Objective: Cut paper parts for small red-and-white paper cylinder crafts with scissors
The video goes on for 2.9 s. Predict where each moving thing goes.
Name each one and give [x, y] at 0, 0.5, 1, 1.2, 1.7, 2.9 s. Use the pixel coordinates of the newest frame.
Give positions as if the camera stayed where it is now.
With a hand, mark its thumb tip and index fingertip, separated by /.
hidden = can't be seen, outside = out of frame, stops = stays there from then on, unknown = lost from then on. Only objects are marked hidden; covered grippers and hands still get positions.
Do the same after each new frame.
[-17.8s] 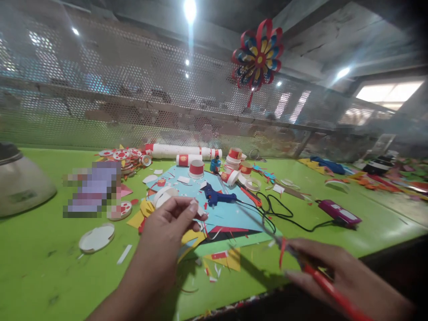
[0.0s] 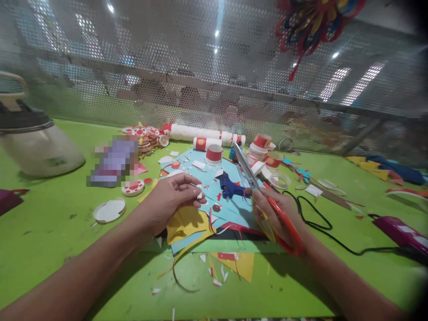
red-handled scissors: [262, 193] [259, 201] [255, 200] [256, 202] [256, 204] [248, 204]
small white paper piece: [200, 192] [206, 210] [216, 237] [221, 252] [208, 211] [196, 200]
right hand: [253, 192]/[257, 209] [248, 198]/[256, 217] [244, 198]/[253, 215] [242, 201]/[253, 216] [241, 201]/[252, 217] [238, 207]/[237, 206]

